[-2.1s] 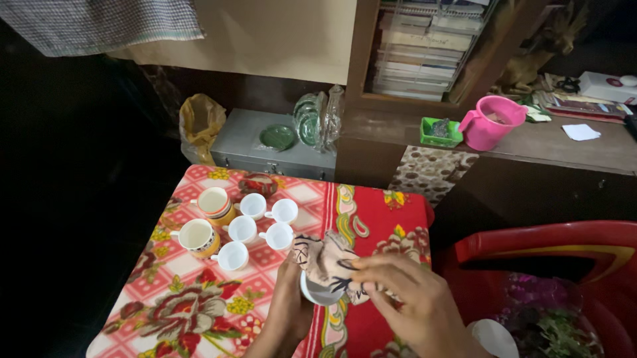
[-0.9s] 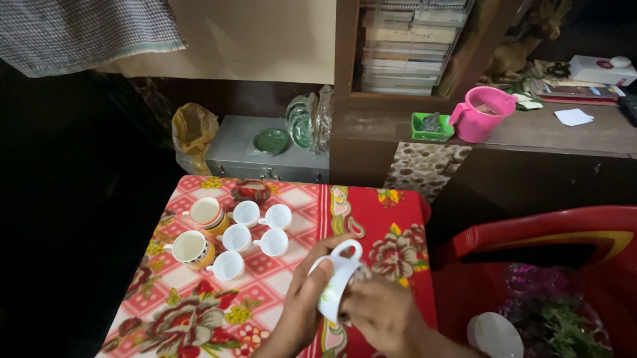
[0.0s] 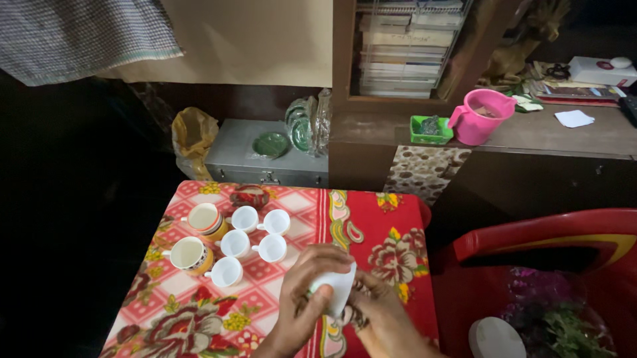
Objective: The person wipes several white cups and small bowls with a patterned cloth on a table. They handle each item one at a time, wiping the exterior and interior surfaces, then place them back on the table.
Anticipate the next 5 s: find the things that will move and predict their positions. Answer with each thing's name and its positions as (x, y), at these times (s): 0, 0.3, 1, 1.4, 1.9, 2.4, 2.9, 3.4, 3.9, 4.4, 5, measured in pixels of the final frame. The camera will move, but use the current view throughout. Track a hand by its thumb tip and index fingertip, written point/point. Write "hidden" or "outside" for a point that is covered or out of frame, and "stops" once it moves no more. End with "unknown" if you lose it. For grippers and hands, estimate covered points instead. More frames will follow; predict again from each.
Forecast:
patterned cloth: (355, 306) (351, 290) (357, 291) (371, 303) (322, 279) (346, 277) (380, 247) (345, 251) (330, 243) (364, 284) (376, 291)
white cup with green floral print: (335, 288) (335, 288) (333, 277) (314, 286) (323, 293) (332, 299) (335, 287) (344, 279) (354, 277) (329, 249) (345, 262)
left hand: (331, 287)/(347, 271) (335, 262)/(348, 266) (326, 274)/(340, 251) (269, 247)/(319, 260) (295, 256)/(332, 249) (329, 284)/(337, 269) (308, 276)/(321, 277) (331, 285)/(341, 292) (349, 304)/(346, 297) (333, 275)/(324, 271) (335, 288)/(333, 279)
right hand: (346, 291)/(339, 278) (340, 309)/(337, 305) (348, 277)/(339, 270) (409, 305)/(388, 305) (343, 323)/(350, 300) (340, 331)/(337, 286) (372, 271)/(374, 249) (365, 254)/(353, 248) (380, 262)/(356, 259) (383, 266)/(356, 258) (385, 264)/(360, 256)

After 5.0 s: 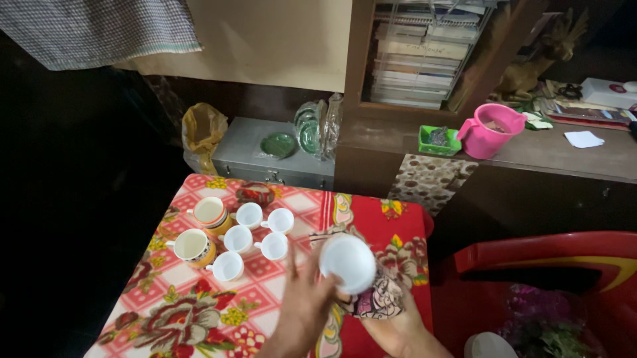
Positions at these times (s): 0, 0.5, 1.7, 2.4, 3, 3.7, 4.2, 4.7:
patterned cloth: (376, 296) (375, 306) (431, 245) (312, 254) (360, 259) (292, 320) (285, 317) (280, 312)
white cup with green floral print: (347, 265) (358, 277) (305, 242) (327, 282) (326, 289) (273, 295) (269, 288) (265, 286)
left hand: (336, 290)/(335, 281) (351, 302)/(345, 292) (278, 247)/(308, 241) (318, 279)/(333, 277) (298, 281)/(315, 289) (262, 309)/(252, 292) stops
right hand: (387, 271)/(363, 261) (386, 271)/(361, 263) (456, 249)/(436, 227) (337, 271)/(325, 240) (364, 252)/(357, 237) (288, 309)/(285, 297) (277, 304)/(275, 295) (277, 302)/(273, 293)

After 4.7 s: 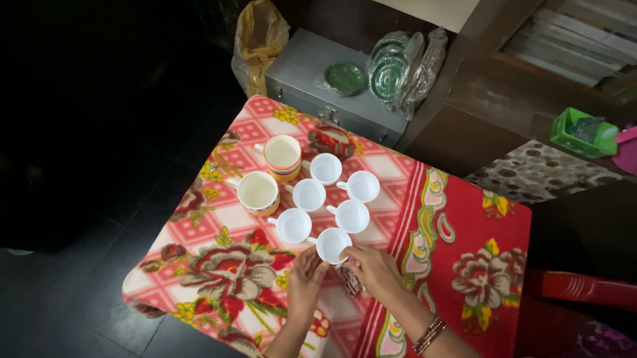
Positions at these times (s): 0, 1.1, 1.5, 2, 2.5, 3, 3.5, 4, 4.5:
patterned cloth: (348, 278) (395, 213) (386, 213) (383, 212) (389, 219) (380, 249) (378, 250) (398, 215) (393, 216)
small white cup: (362, 187) (372, 183) (372, 181) (371, 178) (372, 178) (372, 178) (372, 178) (372, 178) (372, 185)
small white cup: (325, 168) (342, 169) (342, 170) (339, 172) (335, 168) stops
small white cup: (309, 195) (309, 195) (309, 195) (309, 195) (309, 195) (318, 189) (319, 191) (324, 195) (324, 195)
small white cup: (351, 216) (351, 216) (351, 216) (351, 216) (351, 216) (361, 208) (362, 210) (364, 215) (364, 215)
left hand: (326, 262)/(319, 248) (339, 180)/(348, 153) (340, 183)/(350, 154) (336, 184)/(348, 155) (335, 182)/(346, 151) (320, 214)/(318, 211) (314, 211)/(318, 211) (343, 271)/(345, 249) (340, 268)/(346, 261)
right hand: (347, 266)/(344, 255) (386, 183)/(391, 176) (380, 185)/(381, 171) (379, 184)/(381, 170) (387, 190)/(395, 182) (368, 230)/(367, 222) (367, 231)/(368, 225) (391, 193)/(400, 172) (381, 190)/(383, 174)

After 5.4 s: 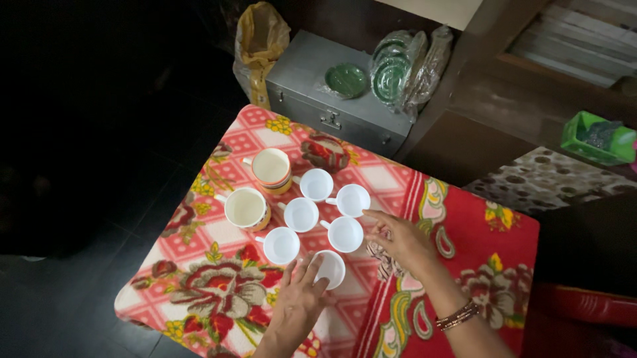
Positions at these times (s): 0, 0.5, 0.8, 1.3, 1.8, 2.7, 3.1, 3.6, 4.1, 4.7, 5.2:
patterned cloth: (386, 257) (390, 227) (388, 219) (385, 206) (382, 193) (382, 227) (397, 273) (368, 285) (370, 285) (373, 241) (370, 243)
left hand: (331, 299)/(325, 285) (323, 287)/(321, 270) (289, 263)/(280, 241) (279, 271)/(273, 264) (294, 289)/(289, 273) (318, 299)/(317, 290) (297, 289)/(289, 264) (273, 273)/(269, 265) (273, 273)/(266, 256) (315, 294)/(311, 284) (314, 294)/(311, 286)
right hand: (367, 237)/(364, 211) (375, 197)/(373, 190) (335, 173)/(332, 166) (322, 178)/(323, 175) (360, 168)/(356, 162) (359, 200)/(357, 192) (362, 248)/(355, 232) (346, 261)/(346, 253) (349, 262)/(346, 249) (356, 216)/(364, 190) (354, 218)/(361, 192)

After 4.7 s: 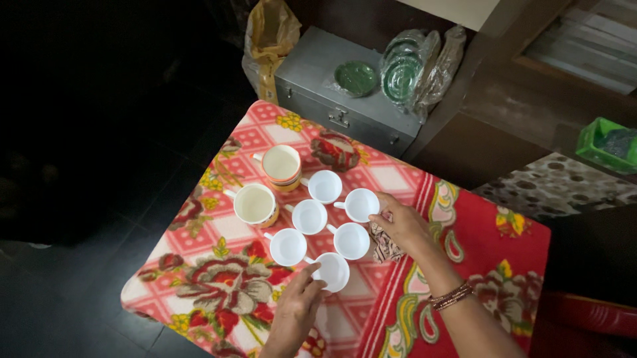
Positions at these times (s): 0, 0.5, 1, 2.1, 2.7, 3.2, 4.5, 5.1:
patterned cloth: (385, 244) (381, 245) (383, 247) (312, 209) (308, 204) (389, 261) (415, 349) outside
yellow mug with black-and-white band: (256, 205) (256, 205) (256, 205) (246, 209) (244, 212) (250, 211) (271, 239) (271, 239)
left hand: (326, 294)/(322, 284) (325, 293)/(323, 286) (262, 243)/(240, 224) (254, 231)/(247, 219) (250, 235)/(245, 227) (244, 235)/(240, 215) (401, 311)/(408, 312) outside
right hand: (369, 218)/(377, 191) (366, 219)/(374, 193) (369, 225)/(375, 200) (290, 183)/(288, 174) (290, 188)/(290, 178) (373, 235)/(377, 229) outside/(422, 330) outside

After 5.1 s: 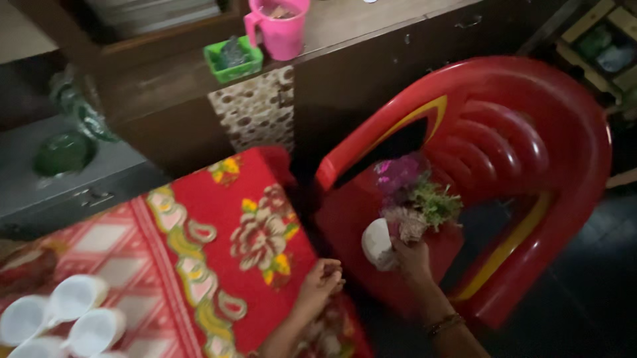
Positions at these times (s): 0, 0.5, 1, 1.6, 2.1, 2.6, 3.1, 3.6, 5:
patterned cloth: (401, 231) (422, 253) (422, 243) (430, 242) (365, 230) (259, 290) (198, 325) (181, 337) (231, 311)
shallow white bowl: (380, 242) (407, 246) (409, 234) (406, 235) (385, 255) outside outside outside (144, 355)
left hand: (339, 270)/(340, 262) (381, 251)/(372, 233) (383, 241)/(384, 229) (377, 232)/(375, 228) (337, 232)/(359, 227) (230, 286)/(264, 271) (185, 298)/(231, 280) (140, 278)/(194, 261) (132, 285)/(191, 253)
right hand: (396, 236)/(398, 236) (413, 253)/(415, 250) (417, 246)/(429, 245) (424, 244)/(424, 240) (378, 254)/(372, 227) (292, 319)/(259, 306) (238, 346)/(196, 324) (231, 348)/(190, 329) (258, 310)/(237, 316)

